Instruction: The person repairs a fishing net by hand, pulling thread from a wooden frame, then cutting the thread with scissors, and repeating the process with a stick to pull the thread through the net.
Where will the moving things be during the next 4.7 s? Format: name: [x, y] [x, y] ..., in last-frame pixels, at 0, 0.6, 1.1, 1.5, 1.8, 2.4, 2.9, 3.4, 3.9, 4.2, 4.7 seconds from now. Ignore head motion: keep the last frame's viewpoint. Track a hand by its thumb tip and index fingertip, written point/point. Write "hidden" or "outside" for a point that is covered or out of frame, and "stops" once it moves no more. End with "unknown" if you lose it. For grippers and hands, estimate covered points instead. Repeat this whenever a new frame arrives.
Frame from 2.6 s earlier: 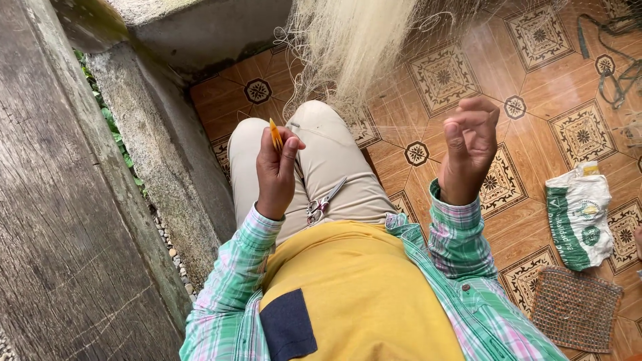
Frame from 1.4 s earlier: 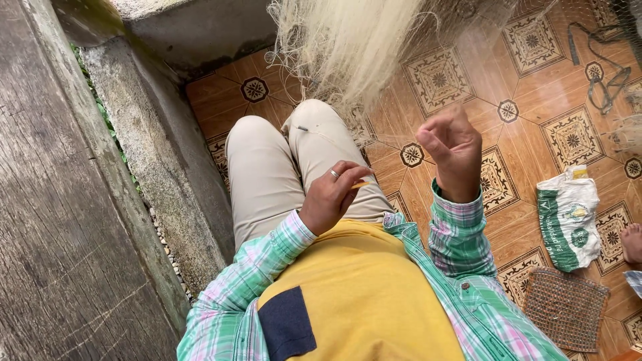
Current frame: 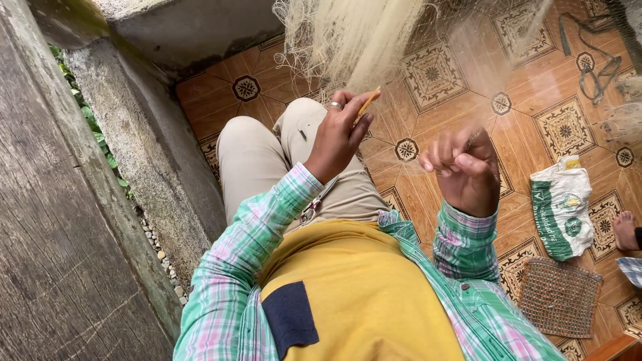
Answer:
orange netting needle: [365, 106] [374, 99] [309, 114] [322, 160] [284, 146] [265, 136] [384, 207] [366, 164] [368, 102] [380, 119] [292, 102]
cream nylon fishing net: [359, 42] [361, 43] [355, 46] [350, 51] [347, 53] [346, 55] [347, 56] [352, 60] [359, 46] [360, 41] [367, 41]
left hand: [370, 117]/[377, 93] [380, 115]/[381, 105] [329, 118]/[326, 121] [344, 163]/[337, 147] [315, 146]/[306, 120] [295, 133]/[285, 112] [387, 184]/[399, 167] [381, 156]/[386, 134] [380, 115]/[370, 114] [392, 133]/[393, 112] [321, 97]/[329, 105]
right hand: [458, 160]/[458, 157] [464, 166]/[465, 161] [469, 138]/[472, 134] [458, 131]/[474, 120] [471, 119]/[487, 108] [460, 139]/[487, 114] [431, 162]/[417, 145] [454, 184]/[446, 185] [473, 185]/[463, 190] [503, 182]/[494, 184] [573, 138]/[561, 144]

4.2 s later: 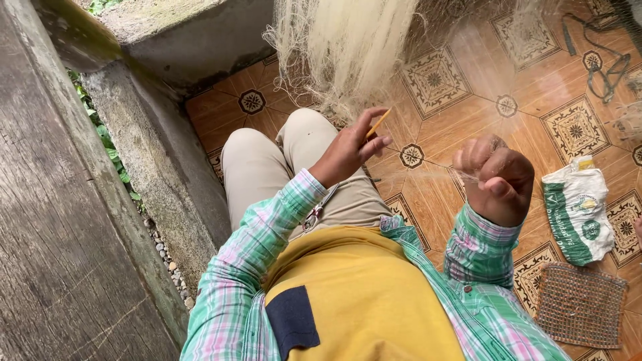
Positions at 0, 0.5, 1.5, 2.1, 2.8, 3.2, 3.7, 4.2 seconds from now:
orange netting needle: [376, 125] [287, 112] [291, 147] [323, 167] [372, 202] [413, 220] [363, 162] [391, 116]
cream nylon fishing net: [351, 52] [354, 52] [350, 59] [357, 66] [354, 65] [348, 68] [348, 73] [357, 71]
left hand: [388, 139]/[389, 118] [314, 106]/[322, 113] [308, 140]/[315, 143] [338, 166]/[347, 160] [374, 194]/[388, 175] [405, 206]/[428, 187] [371, 158]/[384, 144] [401, 126]/[404, 101]
right hand: [494, 181]/[487, 185] [560, 136]/[551, 142] [464, 130]/[490, 133] [477, 128]/[491, 108] [462, 144]/[460, 107] [453, 152]/[457, 148] [512, 156]/[502, 159] [512, 183]/[490, 175]

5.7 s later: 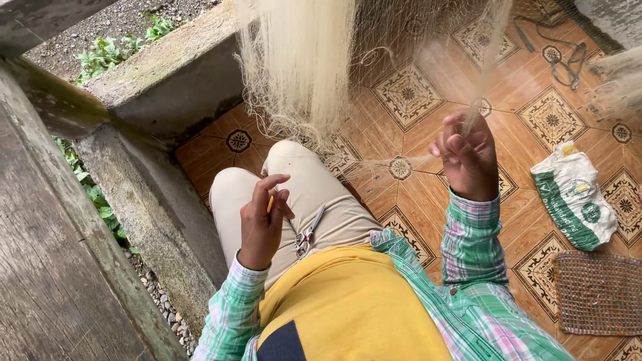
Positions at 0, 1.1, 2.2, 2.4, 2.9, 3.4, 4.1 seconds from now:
orange netting needle: [270, 204] [204, 199] [195, 187] [200, 190] [210, 193] [229, 204] hidden
cream nylon fishing net: [321, 70] [330, 53] [304, 68] [300, 69] [310, 75] [312, 77] [306, 81]
left hand: [284, 191]/[286, 180] [219, 180]/[224, 181] [208, 171]/[212, 174] [215, 173]/[219, 175] [225, 176]/[227, 177] [244, 185]/[244, 177] [391, 208]/[407, 186]
right hand: [451, 138]/[450, 125] [482, 126]/[478, 129] [413, 140]/[412, 141] [425, 134]/[423, 136] [438, 127]/[438, 130] [444, 129]/[438, 132] [406, 162]/[407, 154]

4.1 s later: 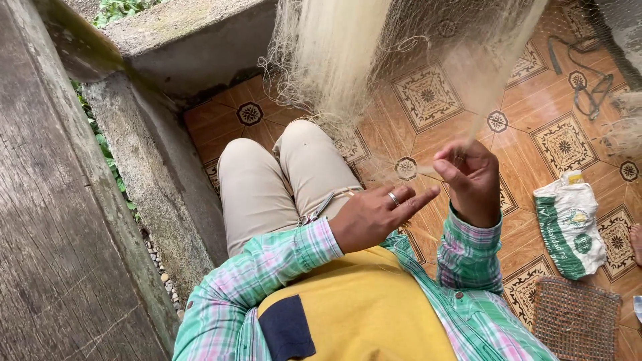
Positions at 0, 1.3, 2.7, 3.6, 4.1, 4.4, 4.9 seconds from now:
orange netting needle: hidden [356, 111] [308, 195] [241, 150] [270, 162] [272, 163] [412, 225]
cream nylon fishing net: [346, 60] [351, 59] [348, 71] [335, 75] [337, 70] [336, 74] [343, 82]
left hand: [412, 206]/[433, 187] [379, 121]/[374, 125] [326, 181]/[324, 180] [251, 139]/[251, 140] [280, 153]/[279, 152] [287, 155]/[281, 143] [417, 211]/[429, 183]
right hand: [434, 162]/[436, 155] [496, 177]/[495, 174] [494, 147]/[494, 146] [453, 144]/[451, 140] [469, 133]/[468, 128] [474, 131]/[469, 124] [425, 165]/[433, 134]

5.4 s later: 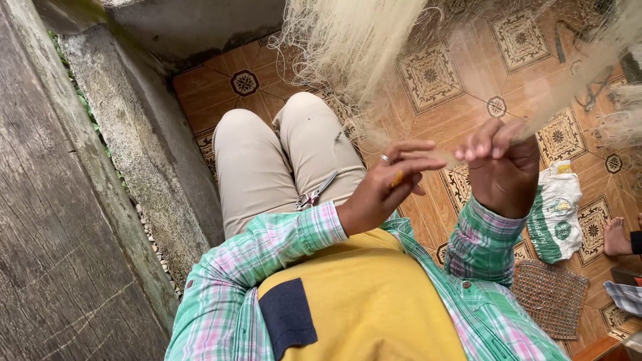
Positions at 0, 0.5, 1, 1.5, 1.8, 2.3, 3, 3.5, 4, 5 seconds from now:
orange netting needle: [396, 179] [366, 99] [387, 121] [326, 116] [315, 142] [296, 105] [316, 141] [373, 191] [389, 196] [361, 147]
cream nylon fishing net: [361, 52] [364, 51] [360, 54] [366, 62] [358, 60] [356, 69] [349, 68] [347, 71] [359, 66] [354, 68]
left hand: [414, 173]/[440, 162] [379, 109]/[378, 82] [393, 130]/[400, 111] [347, 127]/[333, 130] [341, 149]/[322, 150] [317, 105]/[303, 116] [340, 144]/[332, 141] [377, 183]/[382, 171] [383, 188]/[394, 168] [375, 148]/[387, 134]
right hand: [488, 152]/[501, 155] [528, 170]/[529, 174] [533, 167]/[537, 171] [547, 129]/[539, 131] [531, 127]/[533, 118] [503, 112]/[511, 108] [525, 118]/[528, 113] [511, 116]/[512, 117] [501, 128]/[502, 130] [509, 168]/[499, 169]

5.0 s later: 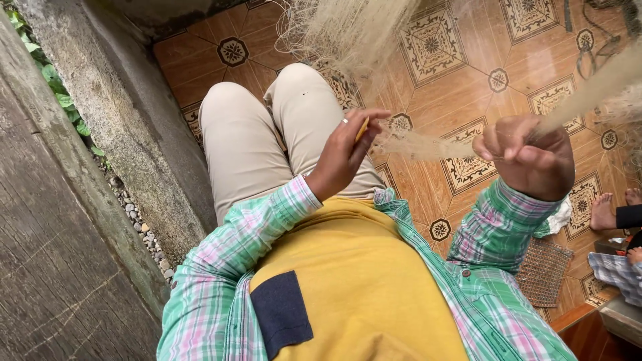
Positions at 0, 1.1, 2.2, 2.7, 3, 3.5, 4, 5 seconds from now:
orange netting needle: [362, 128] [322, 85] [327, 100] [409, 171] [429, 193] [394, 140] [384, 85] [313, 150]
cream nylon fishing net: [356, 38] [351, 44] [350, 22] [351, 27] [352, 36] [356, 48] [354, 42] [350, 56]
left hand: [377, 130]/[390, 114] [343, 91]/[334, 98] [347, 101]/[341, 104] [407, 167]/[420, 151] [428, 186]/[449, 171] [404, 139]/[410, 130] [390, 92]/[381, 86] [326, 138]/[323, 140]
right hand: [522, 154]/[511, 155] [556, 129]/[548, 134] [545, 87]/[536, 92] [492, 119]/[490, 70] [452, 118]/[458, 112] [487, 123]/[485, 121] [487, 122]/[489, 119] [391, 67]/[407, 36]

